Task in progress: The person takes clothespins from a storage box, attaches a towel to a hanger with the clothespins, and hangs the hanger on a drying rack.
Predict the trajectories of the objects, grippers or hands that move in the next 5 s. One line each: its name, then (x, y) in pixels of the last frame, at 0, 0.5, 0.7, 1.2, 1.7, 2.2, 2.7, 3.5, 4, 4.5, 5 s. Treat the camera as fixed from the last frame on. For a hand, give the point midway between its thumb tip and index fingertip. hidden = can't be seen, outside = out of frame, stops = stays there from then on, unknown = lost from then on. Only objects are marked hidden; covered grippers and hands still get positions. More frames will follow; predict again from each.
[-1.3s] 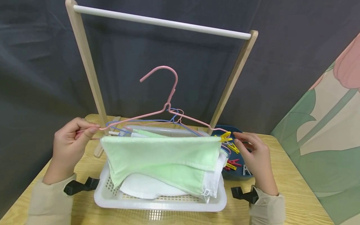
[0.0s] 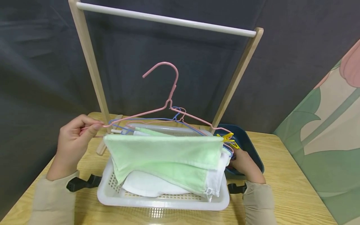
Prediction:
yellow clothespin: (228, 138) (228, 144) (227, 146) (226, 145) (226, 144) (226, 144) (226, 145) (226, 146) (227, 137) (226, 137) (224, 139)
yellow clothespin: hidden hidden hidden hidden hidden (235, 161) (237, 153) (244, 140) (249, 130) (229, 132) (200, 131)
right hand: (231, 157) (232, 159) (232, 161) (234, 162) (237, 158) (239, 155) (242, 152) (251, 140) (261, 131) (241, 133) (212, 132)

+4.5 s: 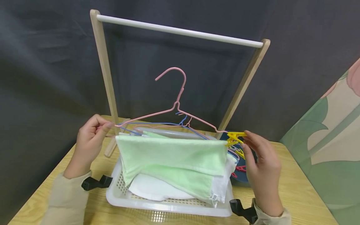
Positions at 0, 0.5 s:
yellow clothespin: (236, 136) (210, 134)
right hand: (247, 139) (220, 137)

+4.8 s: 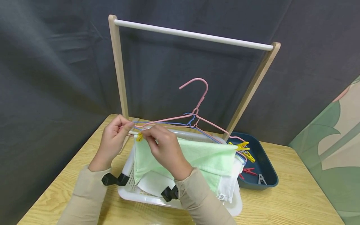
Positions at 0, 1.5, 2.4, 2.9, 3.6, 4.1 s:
yellow clothespin: (242, 146) (243, 148) (243, 149) (242, 150) (242, 151) (244, 155)
right hand: (147, 135) (146, 135) (176, 126) (197, 120) (203, 122) (207, 126)

